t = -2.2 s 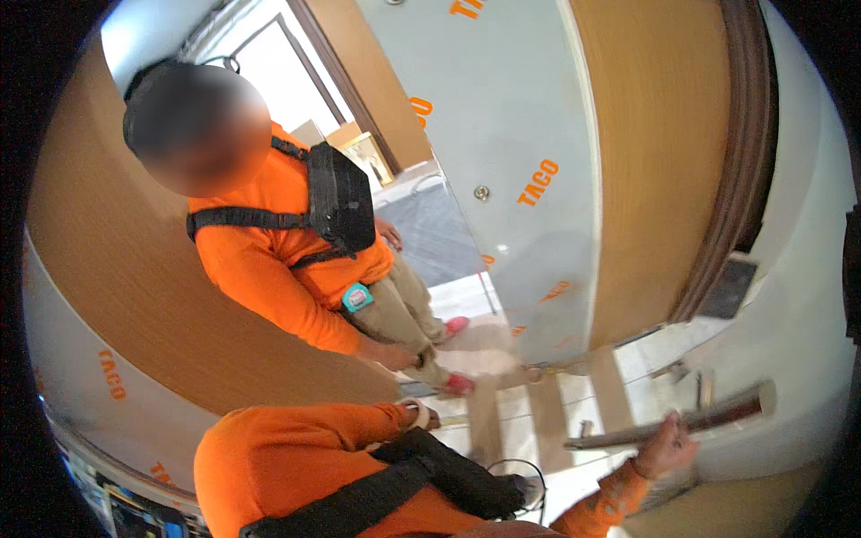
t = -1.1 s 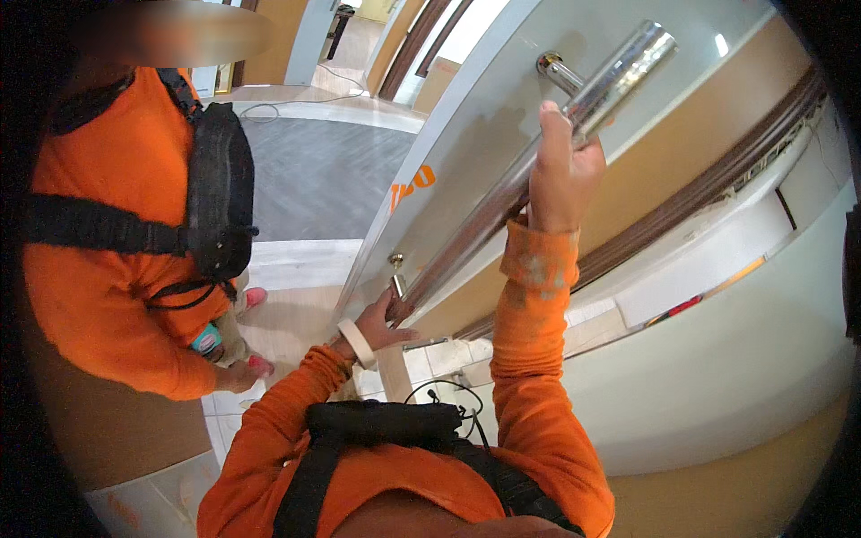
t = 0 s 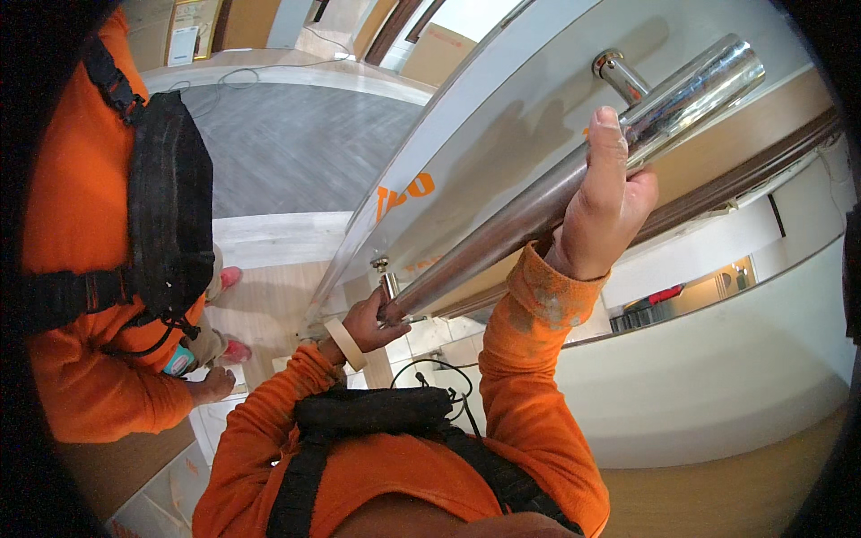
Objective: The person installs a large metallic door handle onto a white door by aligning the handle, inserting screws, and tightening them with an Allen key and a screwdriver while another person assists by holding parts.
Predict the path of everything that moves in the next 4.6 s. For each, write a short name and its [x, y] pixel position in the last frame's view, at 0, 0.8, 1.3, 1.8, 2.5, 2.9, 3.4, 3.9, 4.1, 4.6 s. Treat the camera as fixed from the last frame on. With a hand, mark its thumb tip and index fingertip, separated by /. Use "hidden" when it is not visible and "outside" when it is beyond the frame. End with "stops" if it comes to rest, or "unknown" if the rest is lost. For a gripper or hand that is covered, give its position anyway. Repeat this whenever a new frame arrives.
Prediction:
long steel tubular door handle: [552, 199] [521, 225] [516, 229] [479, 245] [427, 215] [240, 244] [214, 281] [203, 291] [202, 296] [219, 287]
left hand: [407, 328]/[390, 298] [405, 321]/[392, 291] [401, 323]/[391, 291] [399, 323]/[390, 295] [382, 312]/[369, 282] [344, 314]/[337, 308] [344, 322]/[338, 322] [350, 328]/[347, 324] [351, 327]/[345, 324] [342, 327]/[334, 319]

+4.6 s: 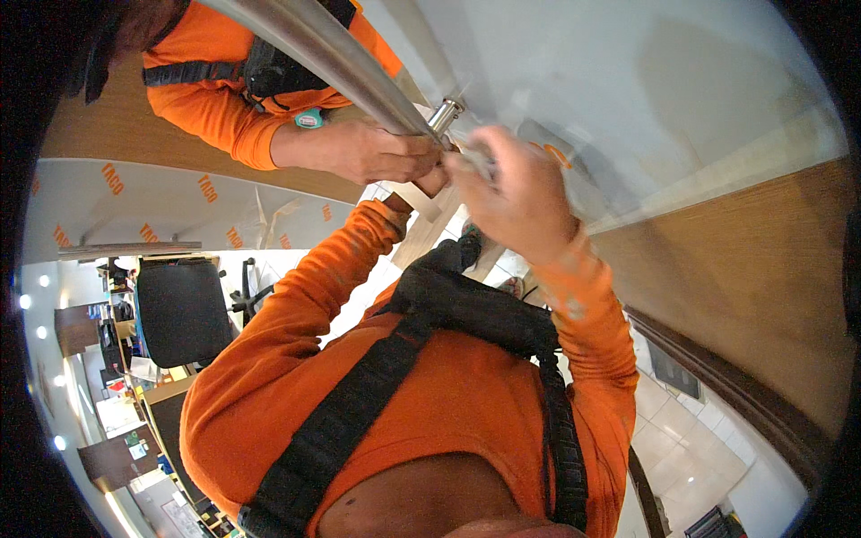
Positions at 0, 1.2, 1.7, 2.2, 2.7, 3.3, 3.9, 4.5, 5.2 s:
long steel tubular door handle: [343, 65] [293, 69] [527, 56] [578, 135] [596, 137] [566, 89] [426, 140] [454, 212] [385, 248]
left hand: [459, 166]/[458, 154] [441, 169]/[440, 152] [462, 175]/[479, 153] [482, 207]/[510, 184] [482, 193]/[507, 191] [465, 171]/[484, 133] [457, 159]/[492, 154] [384, 231]/[376, 203] [343, 261]/[380, 234]
right hand: [451, 163]/[475, 145] [344, 122]/[392, 88] [405, 117]/[444, 104] [444, 130]/[487, 144] [448, 131]/[497, 151] [464, 126]/[517, 146] [449, 144]/[459, 123] [473, 244]/[493, 224] [384, 251]/[407, 236]

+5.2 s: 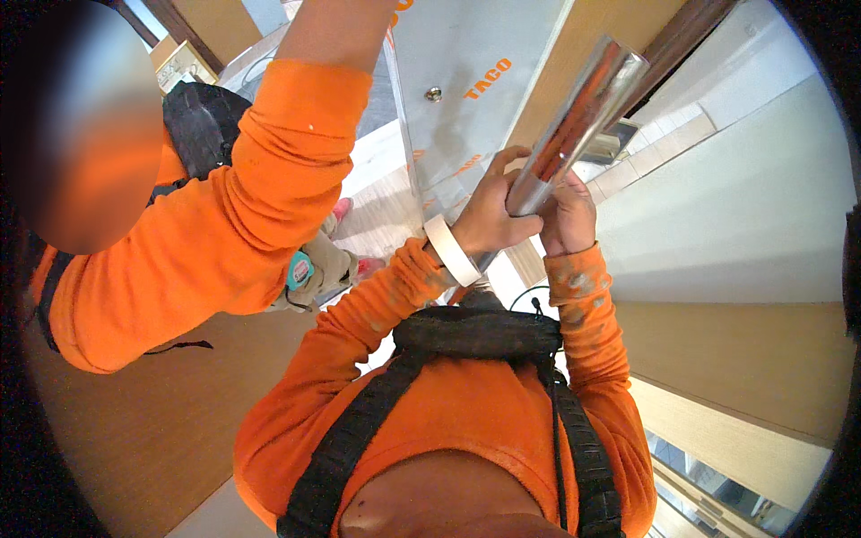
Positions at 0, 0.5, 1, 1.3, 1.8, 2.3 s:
long steel tubular door handle: [549, 164] [485, 192] [451, 189] [450, 201] [423, 236] [378, 254]
red-handled screwdriver: hidden hidden hidden [623, 341] [566, 168] [458, 162]
left hand: [539, 220]/[536, 162] [466, 241]/[464, 207] [447, 237]/[445, 212] [445, 246]/[442, 224] [433, 280]/[424, 261] [412, 283]/[399, 268]
right hand: [548, 171]/[539, 153] [533, 298]/[537, 294] [524, 324]/[529, 318] [624, 326]/[620, 321] [574, 144]/[553, 156] [457, 155]/[441, 160]

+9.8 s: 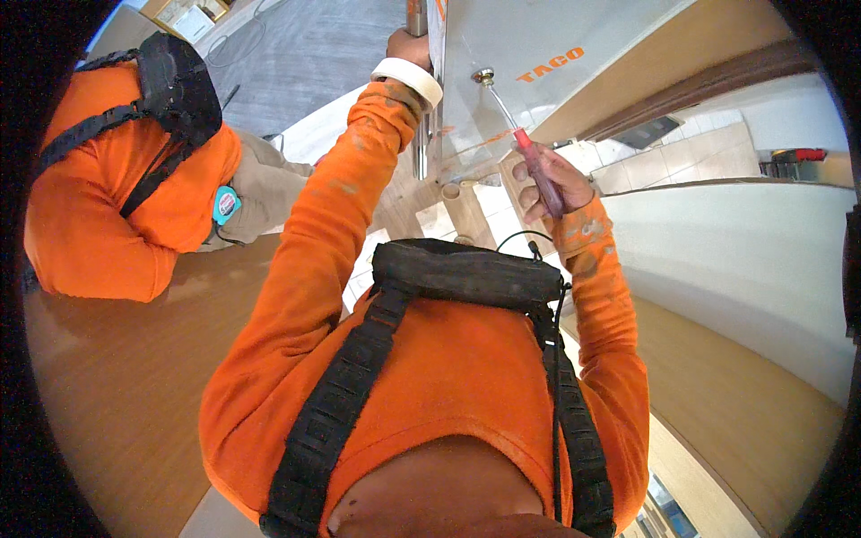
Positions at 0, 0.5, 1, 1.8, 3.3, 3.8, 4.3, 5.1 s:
long steel tubular door handle: [417, 40] [417, 40] [419, 60] [419, 35] [343, 132] [492, 191] [653, 248] [600, 178]
red-handled screwdriver: [523, 143] [516, 141] [517, 166] [515, 157] [523, 206] [520, 253] [616, 339] [776, 304]
left hand: [450, 35]/[436, 40] [450, 36]/[438, 36] [451, 51]/[432, 56] [445, 53]/[426, 54] [392, 160]/[369, 163] [472, 272]/[449, 206] [529, 301]/[533, 235] [471, 167]/[433, 98]
right hand: [535, 155]/[517, 152] [513, 159]/[517, 153] [507, 188]/[516, 175] [511, 189]/[522, 181] [473, 207]/[493, 179] [432, 262]/[464, 189] [524, 269]/[601, 234] [731, 158]/[775, 209]

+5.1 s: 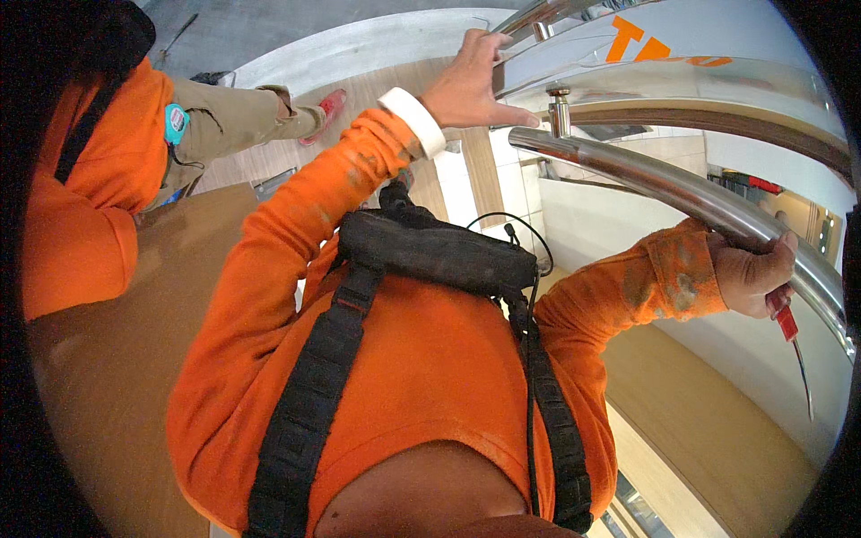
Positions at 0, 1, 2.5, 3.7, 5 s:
long steel tubular door handle: [686, 192] [713, 158] [768, 157] [704, 138] [731, 97]
red-handled screwdriver: [787, 324] [824, 288] [814, 259] [834, 260] hidden
left hand: [530, 123]/[506, 39] [540, 152]/[513, 47] [527, 143]/[492, 47] [536, 146]/[497, 39] [540, 130]/[502, 34]
right hand: [794, 239]/[793, 267] [815, 169]/[814, 202] [802, 139]/[811, 154] [834, 176]/[824, 169] [519, 247]/[507, 241]

